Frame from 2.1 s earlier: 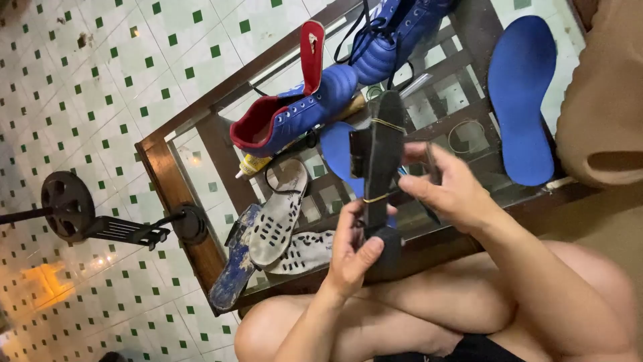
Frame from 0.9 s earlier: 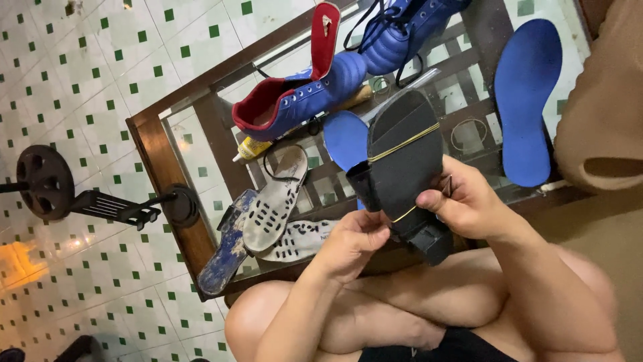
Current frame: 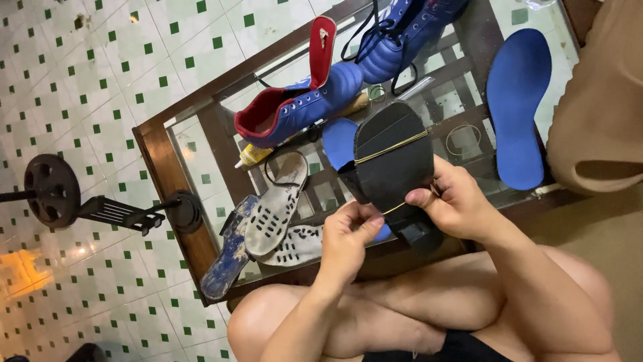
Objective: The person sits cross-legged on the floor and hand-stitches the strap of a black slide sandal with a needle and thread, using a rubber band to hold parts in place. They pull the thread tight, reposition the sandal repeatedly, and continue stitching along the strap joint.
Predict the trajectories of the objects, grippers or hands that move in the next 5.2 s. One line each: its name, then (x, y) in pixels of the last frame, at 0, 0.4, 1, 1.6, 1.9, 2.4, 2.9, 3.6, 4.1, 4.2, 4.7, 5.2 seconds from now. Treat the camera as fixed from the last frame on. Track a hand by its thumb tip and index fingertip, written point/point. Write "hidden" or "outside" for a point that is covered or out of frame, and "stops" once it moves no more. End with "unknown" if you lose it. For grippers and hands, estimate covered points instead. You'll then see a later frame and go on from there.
black slide sandal with rubber bands: (394, 173) (410, 158) (414, 169) (419, 192) (423, 183) (412, 180) (428, 186) (440, 182) (410, 186) (413, 180) (530, 175) (513, 212)
long black lace: (374, 217) (380, 219) (385, 234) (394, 252) (374, 252) (410, 239) (386, 233) (391, 215) (365, 211) (369, 209) (315, 223) (170, 285)
thin metal needle tool: (435, 189) (452, 177) (454, 177) (463, 189) (465, 182) (456, 178) (464, 178) (475, 177) (446, 181) (451, 173) hidden hidden
left hand: (381, 222)/(379, 222) (366, 215)/(371, 227) (362, 235)/(365, 255) (366, 258)/(381, 268) (326, 258)/(361, 270) (403, 269)/(398, 258) (365, 227)/(373, 247) (377, 217)/(384, 201) (406, 247)/(404, 242) (405, 247)/(411, 233) (197, 218)/(202, 229) (96, 279)/(94, 283)
right hand: (409, 195)/(403, 185) (421, 184)/(415, 179) (427, 195)/(418, 186) (439, 213)/(419, 195) (444, 204)/(420, 185) (434, 202)/(417, 186) (443, 205)/(429, 198) (460, 204)/(438, 188) (427, 208)/(406, 193) (431, 203)/(408, 182) (521, 173)/(495, 192) (502, 212)/(474, 222)

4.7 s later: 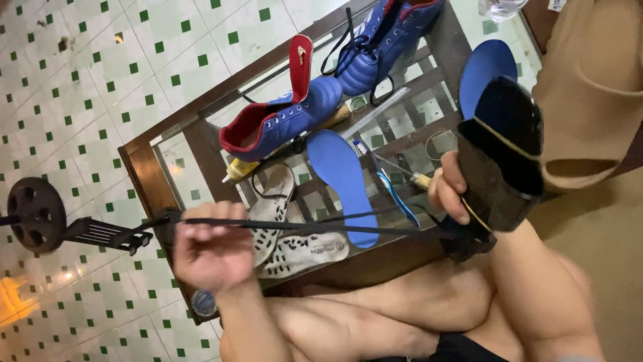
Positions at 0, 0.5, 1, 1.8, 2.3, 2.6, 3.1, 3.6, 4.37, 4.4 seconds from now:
black slide sandal with rubber bands: (496, 169) (484, 205) (468, 310) outside outside outside outside (487, 305) (415, 168) (415, 168)
long black lace: (301, 226) (160, 299) (307, 327) outside outside outside outside outside (300, 234) (300, 233)
left hand: (185, 227)/(190, 237) (84, 296)/(82, 300) (267, 360)/(265, 348) outside outside outside outside outside (386, 232)/(382, 246) (385, 232)/(382, 244)
right hand: (488, 168)/(467, 187) (474, 204)/(452, 217) (459, 308)/(442, 312) outside outside outside outside/(446, 349) (451, 315)/(429, 311) (422, 173)/(384, 177) (423, 174)/(383, 176)

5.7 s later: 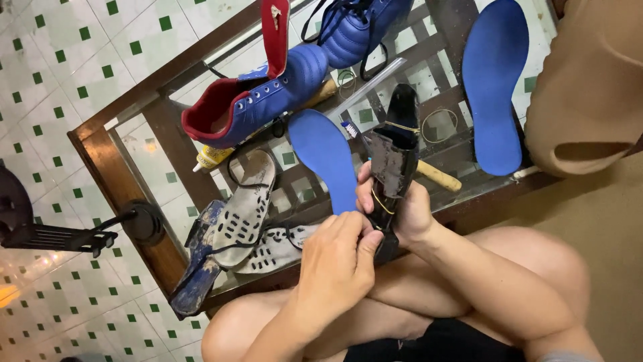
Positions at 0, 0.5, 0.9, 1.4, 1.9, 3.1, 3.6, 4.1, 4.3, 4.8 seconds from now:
black slide sandal with rubber bands: (392, 169) (407, 171) (401, 170) (397, 177) (386, 183) (388, 184) (384, 179) (383, 180) (383, 180) (397, 176)
left hand: (374, 236)/(369, 240) (380, 247)/(378, 250) (387, 242)/(386, 222) (385, 238)/(395, 229) (385, 239)/(386, 231) (388, 251)/(402, 242) (400, 252)/(397, 243) (394, 250)/(390, 246) (394, 243)/(387, 244) (406, 251)/(407, 243)
right hand: (391, 171)/(364, 177) (412, 167)/(375, 185) (403, 167)/(370, 178) (413, 173)/(360, 187) (388, 175)/(355, 190) (389, 169)/(366, 196) (384, 169)/(363, 188) (379, 172)/(360, 190) (384, 169)/(361, 193) (401, 171)/(372, 191)

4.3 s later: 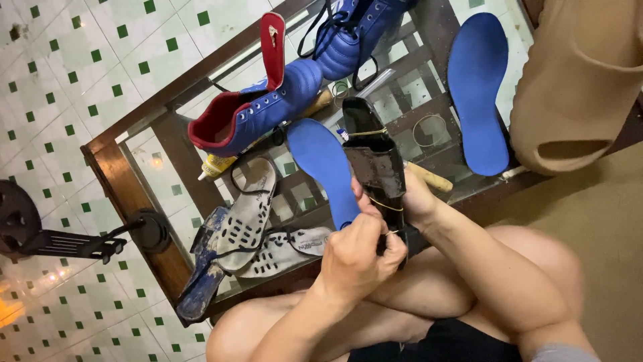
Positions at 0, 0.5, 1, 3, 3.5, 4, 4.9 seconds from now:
black slide sandal with rubber bands: (377, 175) (389, 170) (384, 163) (396, 175) (479, 199) (492, 259) (498, 250)
long black lace: (281, 233) (280, 233) (280, 230) hidden hidden hidden outside
left hand: (387, 231)/(381, 230) (398, 236)/(399, 228) (397, 228)/(394, 221) unknown
right hand: (377, 164)/(357, 188) (392, 165)/(366, 185) (388, 165)/(366, 179) (402, 175)/(372, 186) (481, 198)/(431, 205) (497, 262)/(436, 270) (507, 260)/(438, 261)

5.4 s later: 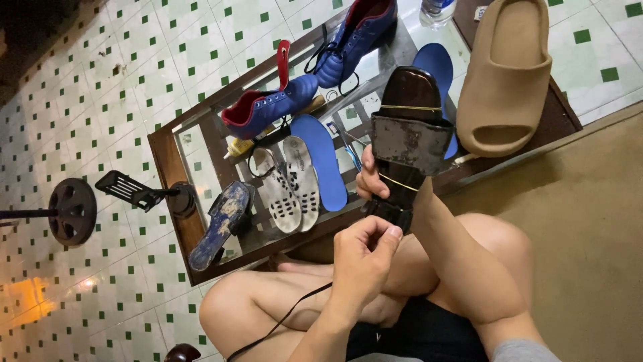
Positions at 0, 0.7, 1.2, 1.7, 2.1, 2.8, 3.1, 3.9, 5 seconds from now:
black slide sandal with rubber bands: (408, 149) (408, 154) (406, 156) (416, 155) (418, 153) (412, 151) (384, 163) (238, 214) (256, 170)
long black lace: (303, 299) (293, 310) (293, 312) (295, 310) (304, 303) (306, 298) (358, 287) (268, 342) (281, 281)
left hand: (394, 233)/(397, 242) (376, 222)/(379, 220) (382, 231)/(397, 215) (397, 207)/(404, 211) (389, 217)/(394, 208) (398, 246)/(403, 228) (343, 211)/(332, 190) (225, 209)/(217, 210) (245, 165)/(236, 167)
right hand: (406, 152)/(373, 164) (410, 159)/(375, 168) (408, 155)/(373, 165) (416, 156)/(376, 166) (424, 152)/(379, 163) (413, 155)/(380, 163) (391, 166)/(356, 172) (300, 267)/(297, 260) (300, 214)/(313, 210)

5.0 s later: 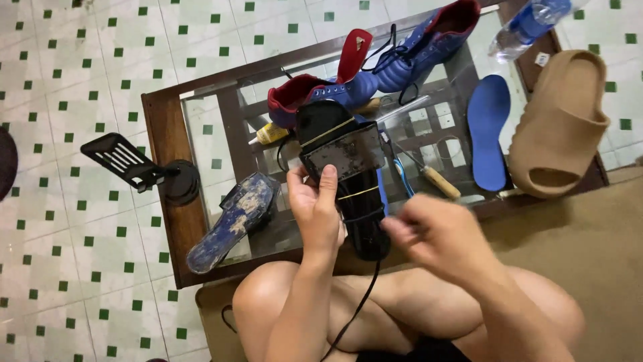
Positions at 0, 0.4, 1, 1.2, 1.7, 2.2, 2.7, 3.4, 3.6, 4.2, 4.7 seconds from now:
black slide sandal with rubber bands: (347, 171) (368, 153) (363, 147) (368, 148) (373, 143) (372, 142) (371, 141) (379, 140) (376, 139) (393, 145) (395, 148)
long black lace: (362, 302) (369, 270) (393, 180) (397, 182) (404, 190) (393, 238) (396, 186) (390, 241) (380, 251) (393, 235) (391, 237)
thin metal needle tool: hidden hidden (432, 186) hidden hidden hidden hidden (438, 193) (437, 195) (445, 212) (450, 204)
left hand: (335, 162)/(320, 162) (362, 152)/(350, 145) (384, 184)/(365, 177) (381, 190)/(382, 179) (401, 189)/(391, 178) (391, 190)/(389, 180) (390, 193)/(389, 178) (401, 187)/(396, 181) (401, 187)/(391, 181) (409, 195)/(397, 186) (413, 200)/(397, 188)
right hand: (390, 228)/(404, 227) (390, 202)/(393, 201) (399, 188)/(399, 189) (409, 188)/(407, 184) (419, 197)/(416, 202) (414, 215)/(420, 224) (405, 203)/(409, 192) (404, 209)/(412, 216) (405, 213)/(412, 218) (431, 183)/(416, 183) (424, 178)/(418, 176)

